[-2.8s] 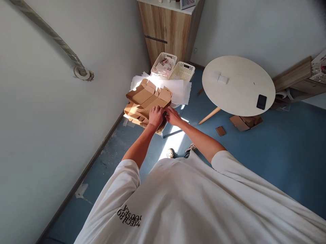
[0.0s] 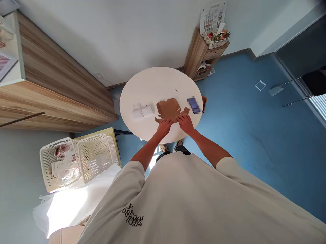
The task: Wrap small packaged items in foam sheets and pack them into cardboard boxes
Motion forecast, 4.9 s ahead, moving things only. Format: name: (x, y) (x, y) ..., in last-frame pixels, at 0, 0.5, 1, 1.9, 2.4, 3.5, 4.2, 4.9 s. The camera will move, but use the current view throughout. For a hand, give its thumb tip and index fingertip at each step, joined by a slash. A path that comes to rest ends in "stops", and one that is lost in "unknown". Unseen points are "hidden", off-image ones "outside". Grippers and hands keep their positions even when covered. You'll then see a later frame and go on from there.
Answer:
left hand: (169, 124)/(172, 123) (170, 133)/(171, 127) (170, 131)/(169, 126) (169, 129)/(169, 128) (169, 128)/(170, 126) (161, 128)/(162, 123) (165, 126)/(163, 126) (168, 130)/(168, 118)
right hand: (180, 122)/(175, 118) (178, 130)/(174, 124) (177, 127)/(174, 125) (167, 113)/(166, 108) (171, 124)/(168, 115) (173, 130)/(169, 115) stops

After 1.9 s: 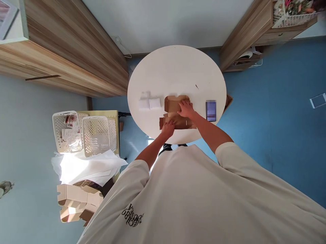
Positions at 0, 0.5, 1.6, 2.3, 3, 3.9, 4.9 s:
left hand: (173, 129)/(174, 128) (173, 129)/(175, 126) (165, 127)/(167, 121) (169, 126)/(168, 125) (172, 132)/(176, 119) stops
right hand: (177, 111)/(178, 104) (177, 126)/(177, 114) (177, 132)/(178, 115) (176, 132)/(178, 115) (177, 131)/(177, 116) (188, 124)/(187, 117) (187, 124)/(187, 126)

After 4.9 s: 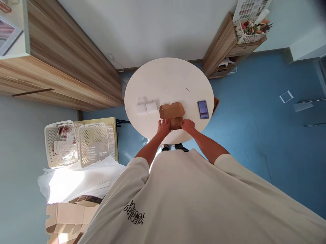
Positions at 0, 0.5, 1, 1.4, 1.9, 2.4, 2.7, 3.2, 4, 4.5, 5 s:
white foam-wrapped packet: (152, 107) (152, 107) (152, 107) (153, 105) (155, 107) (160, 120) (166, 123) (176, 123) stops
white foam-wrapped packet: (142, 106) (142, 106) (142, 106) (142, 106) (142, 106) (142, 106) (142, 106) (142, 106) (142, 106) (142, 106) (149, 114)
left hand: (171, 132)/(171, 119) (170, 131)/(171, 119) (172, 128)/(174, 119) (153, 112)/(155, 106) (154, 111)/(153, 108) (157, 119)/(156, 117) (164, 122)/(162, 121) (173, 123)/(171, 119) (162, 118)/(165, 116) (143, 112)/(140, 107) (150, 123)/(149, 115)
right hand: (183, 123)/(183, 125) (183, 123)/(183, 124) (180, 128)/(180, 116) (179, 128)/(179, 116) (179, 128)/(179, 117) (179, 128)/(179, 117) (177, 129)/(179, 116) (180, 128)/(180, 117) stops

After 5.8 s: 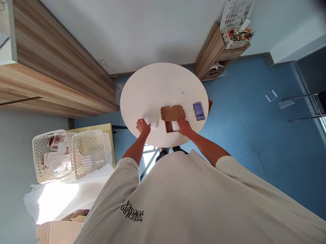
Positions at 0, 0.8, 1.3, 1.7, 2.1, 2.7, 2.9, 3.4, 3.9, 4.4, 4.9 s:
white foam-wrapped packet: (151, 122) (153, 123) (155, 125) (169, 126) (172, 126) (172, 125) (172, 125) (175, 126) (175, 126) (175, 126) hidden
left hand: (149, 124)/(146, 120) (150, 126)/(150, 125) (152, 128)/(151, 126) (166, 128)/(163, 126) (169, 128)/(169, 125) (172, 131)/(175, 126) (172, 131)/(175, 126) (163, 122)/(162, 117) (162, 113)/(163, 114) (158, 112)/(165, 116) (165, 119)/(165, 121)
right hand: (177, 130)/(177, 118) (178, 130)/(177, 119) (177, 130)/(177, 119) (176, 130)/(176, 118) (178, 130)/(177, 119) (177, 130)/(176, 119) (177, 130)/(176, 119) (183, 120)/(183, 114) (186, 109)/(182, 111) (191, 108)/(181, 112) (183, 117)/(180, 120)

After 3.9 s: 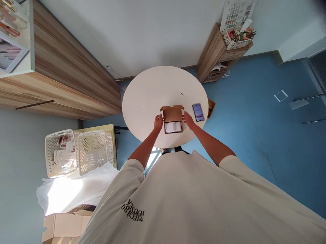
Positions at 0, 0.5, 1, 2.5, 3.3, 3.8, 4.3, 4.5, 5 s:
left hand: (160, 114)/(162, 116) (156, 113)/(164, 117) (163, 120)/(163, 122) (164, 134)/(164, 124) (164, 126)/(163, 122) (164, 126)/(163, 125) (163, 126)/(164, 123) (163, 126)/(165, 120) (162, 132)/(163, 118)
right hand: (183, 110)/(181, 112) (188, 109)/(180, 113) (181, 118)/(179, 121) (178, 131)/(178, 123) (178, 126)/(177, 121) (178, 126)/(177, 121) (179, 125)/(177, 122) (179, 125)/(177, 119) (178, 130)/(179, 118)

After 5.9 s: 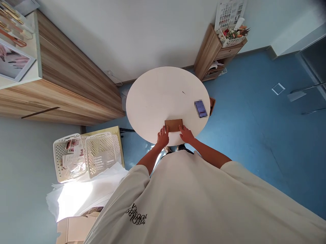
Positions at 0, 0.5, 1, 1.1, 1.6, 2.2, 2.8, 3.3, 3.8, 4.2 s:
brown cardboard mailer box: (174, 125) (174, 125) (177, 123) (178, 120) (206, 107) (236, 111) (237, 95) (227, 85) stops
left hand: (168, 137)/(168, 127) (169, 136)/(168, 125) (174, 134)/(172, 123) (176, 131)/(174, 120) (198, 118)/(199, 108) (224, 120)/(225, 112) (227, 105)/(228, 96) (218, 109)/(221, 103) (214, 110)/(216, 104) (203, 112)/(204, 105)
right hand: (181, 134)/(180, 126) (180, 133)/(179, 125) (179, 131)/(183, 123) (181, 129)/(185, 121) (205, 118)/(209, 111) (235, 119)/(235, 116) (235, 104)/(237, 100) (230, 111)/(228, 108) (224, 111)/(221, 107) (213, 111)/(210, 107)

